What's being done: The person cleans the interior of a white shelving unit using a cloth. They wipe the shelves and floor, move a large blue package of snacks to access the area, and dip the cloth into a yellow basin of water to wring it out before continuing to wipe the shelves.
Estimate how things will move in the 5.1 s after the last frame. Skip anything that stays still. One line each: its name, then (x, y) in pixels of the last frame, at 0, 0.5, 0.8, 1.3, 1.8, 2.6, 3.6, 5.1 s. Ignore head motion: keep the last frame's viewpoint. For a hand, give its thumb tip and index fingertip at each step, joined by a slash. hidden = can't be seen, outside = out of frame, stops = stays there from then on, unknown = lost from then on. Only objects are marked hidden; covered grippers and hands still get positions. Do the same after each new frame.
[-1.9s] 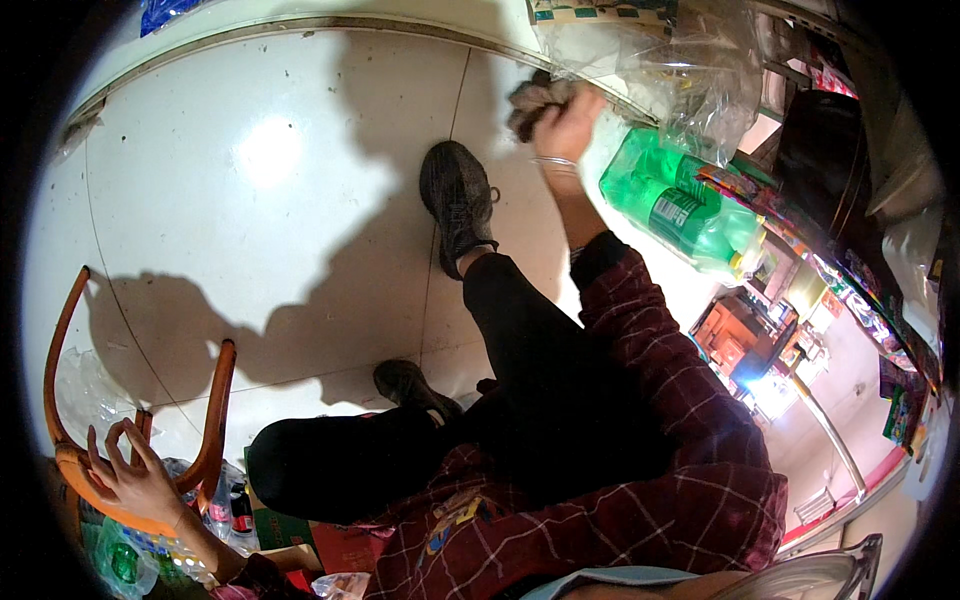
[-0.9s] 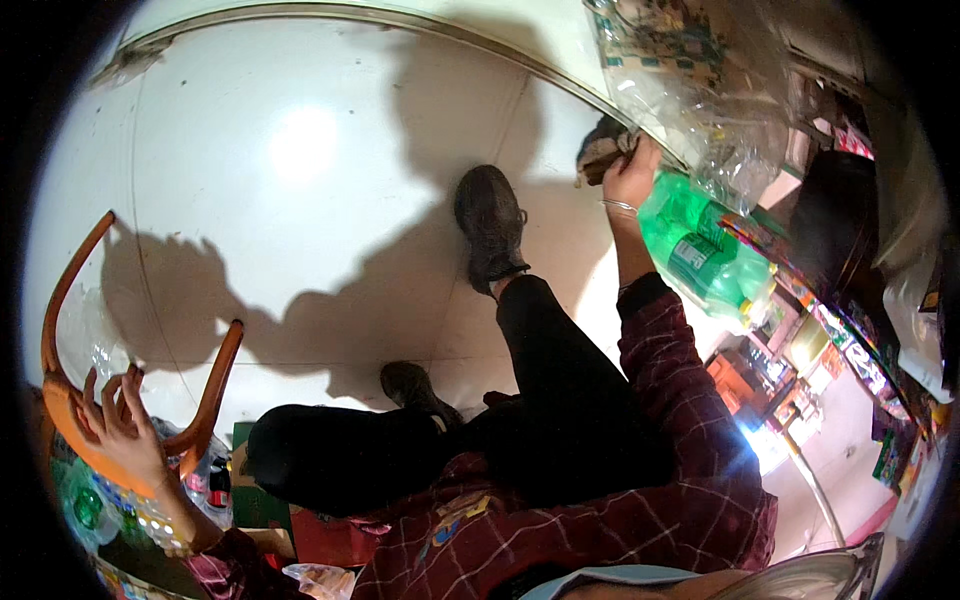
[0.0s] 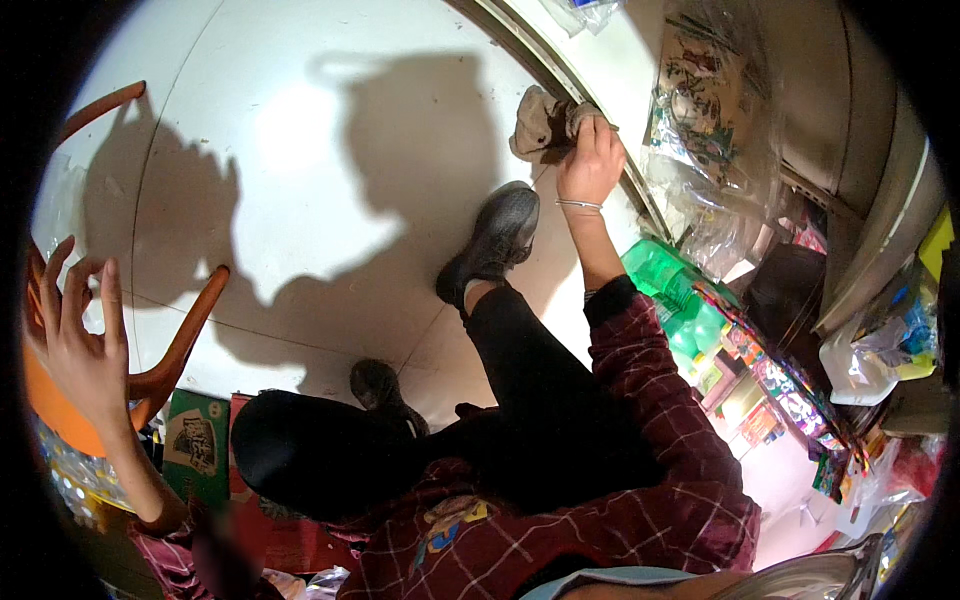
brown-grey cleaning cloth: (546, 126) (485, 44) (439, 6) (497, 76) (487, 75) (454, 31) (506, 62) outside
left hand: (97, 274)/(86, 259) (103, 278)/(89, 280) (101, 270)/(90, 271) (112, 257)/(100, 263) unknown
right hand: (582, 148)/(589, 117) (488, 63)/(490, 40) (450, 21)/outside (549, 95)/(558, 67) (533, 102)/(539, 73) (475, 41)/(476, 8) (563, 71)/(577, 54) (425, 9)/outside

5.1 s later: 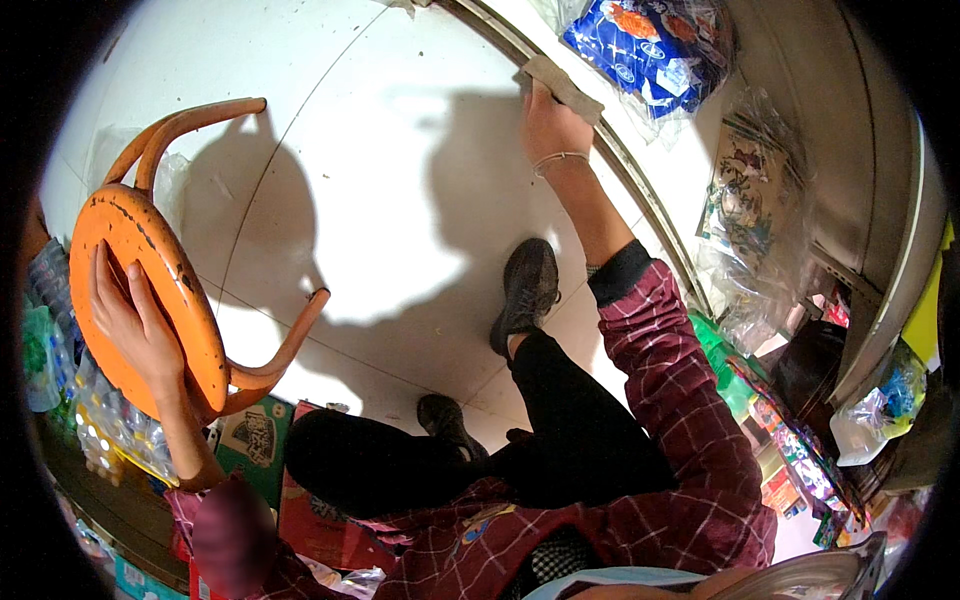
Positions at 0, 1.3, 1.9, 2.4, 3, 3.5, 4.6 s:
brown-grey cleaning cloth: (561, 87) (530, 66) (523, 77) (454, 22) (586, 131) (444, 12) (469, 7)
right hand: (530, 101)/(539, 83) (534, 102)/(539, 75) (539, 84)/(526, 55) (456, 32)/(458, 2) (602, 148)/(590, 116) (456, 15)/outside (472, 42)/(472, 26)

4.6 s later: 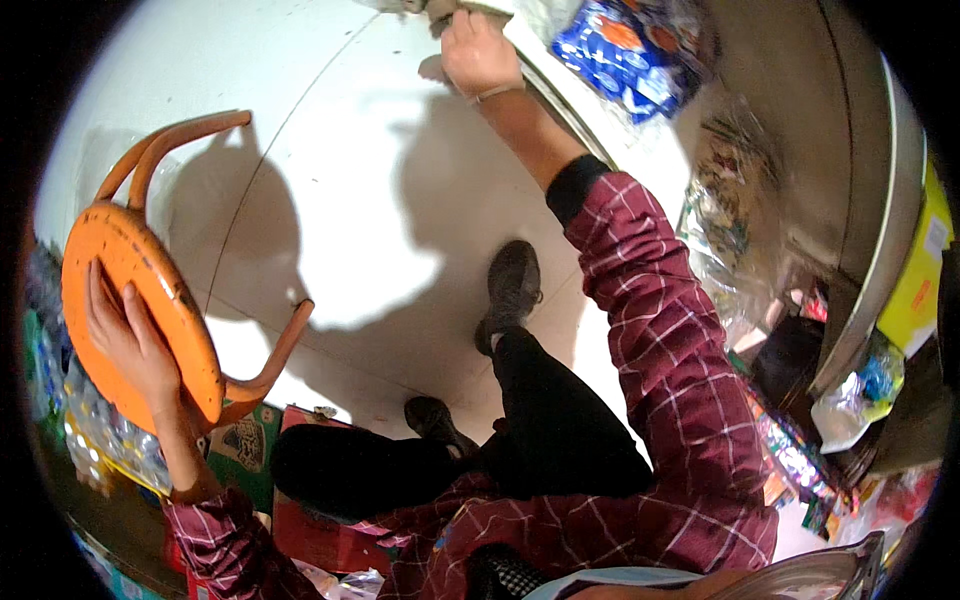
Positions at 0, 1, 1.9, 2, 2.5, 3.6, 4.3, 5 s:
brown-grey cleaning cloth: (458, 15) (593, 188) (424, 3) (419, 47) (544, 101) (514, 64) (552, 111) (653, 322)
left hand: (124, 287)/(95, 260) (118, 292)/(92, 263) (124, 292)/(94, 266) (123, 296)/(93, 270) (123, 289)/(95, 262) (112, 295)/(86, 268) (107, 300)/(85, 271) (99, 285)/(81, 252)
right hand: (459, 49)/(460, 34) (610, 212)/(604, 180) (429, 30)/(420, 16) (431, 35)/(419, 29) (555, 126)/(554, 116) (495, 90)/(503, 61) (541, 136)/(543, 118) (664, 336)/(673, 313)

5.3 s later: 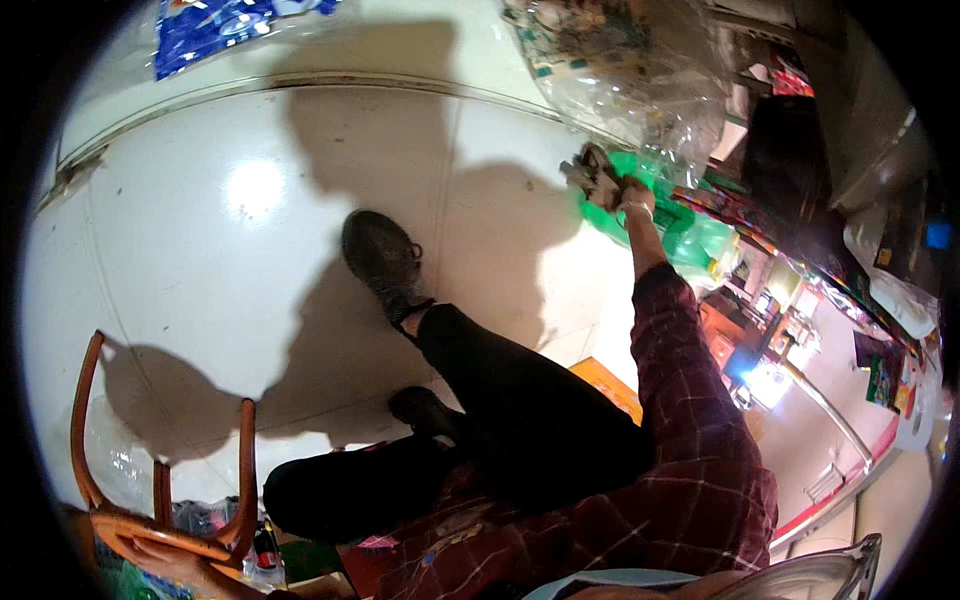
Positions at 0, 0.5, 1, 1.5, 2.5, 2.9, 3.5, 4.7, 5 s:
brown-grey cleaning cloth: (595, 177) (529, 115) (384, 154) (190, 115) (390, 46) (239, 73) (231, 75) (614, 168) (579, 196)
right hand: (628, 178)/(624, 171) (535, 118)/(524, 104) (447, 111)/(439, 80) (218, 126)/(197, 117) (411, 89)/(389, 55) (240, 82)/(228, 73) (262, 83)/(256, 73) (628, 171)/(644, 155) (610, 174)/(621, 175)

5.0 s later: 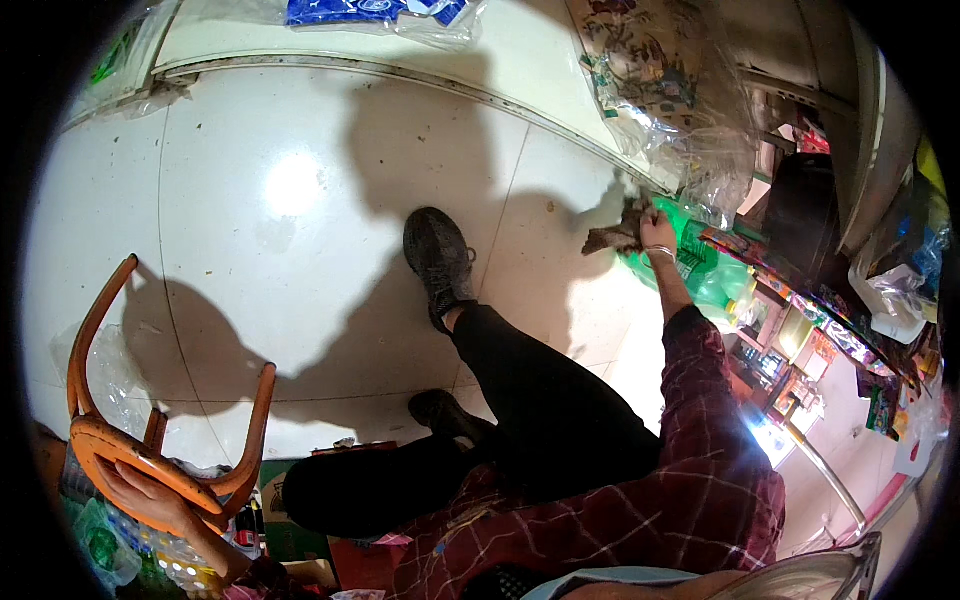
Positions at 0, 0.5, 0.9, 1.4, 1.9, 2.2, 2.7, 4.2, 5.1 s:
brown-grey cleaning cloth: (618, 232) (575, 148) (329, 77) (200, 61) (324, 294) (605, 549) (741, 495) (813, 443) (787, 293)
left hand: (117, 463)/(97, 454) (119, 462)/(98, 456) (120, 456)/(97, 450) (124, 460)/(98, 457) (144, 435)/(112, 433) (435, 548)/(403, 521) outside (824, 429)/(819, 417) (778, 299)/(787, 286)
right hand: (649, 215)/(658, 218) (576, 140)/(588, 120) (333, 50)/(331, 48) (221, 90)/(203, 90) (377, 270)/(371, 213) (701, 532)/(668, 502) (788, 473)/(771, 446) (811, 452)/(801, 454) (785, 315)/(792, 301)

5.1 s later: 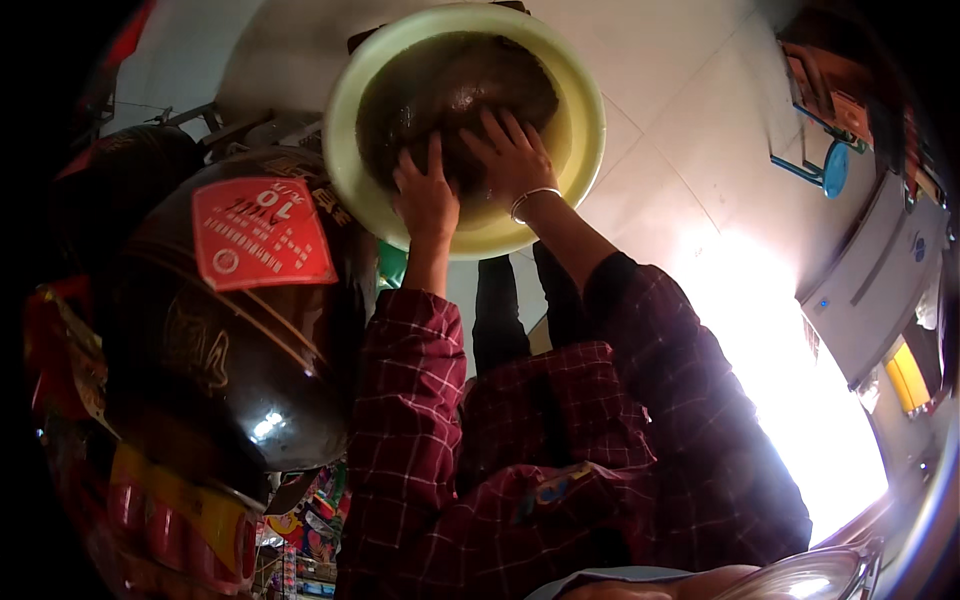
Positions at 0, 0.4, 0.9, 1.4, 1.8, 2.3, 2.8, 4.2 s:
brown-grey cleaning cloth: (468, 112) (449, 137) (462, 123) (466, 152) (468, 133) (467, 159) (471, 127) (472, 144)
left hand: (450, 181)/(437, 138) (455, 157)/(447, 150) (476, 136)/(468, 155) (416, 125)/(401, 133) (528, 179)/(516, 172) (435, 129)/(421, 133) (519, 191)/(504, 163) (532, 169)/(518, 189)
right hand: (488, 168)/(466, 135) (472, 153)/(469, 138) (486, 159)/(470, 132) (517, 147)/(512, 127) (503, 125)/(479, 129) (510, 166)/(505, 135) (487, 124)/(464, 134) (491, 187)/(470, 156)

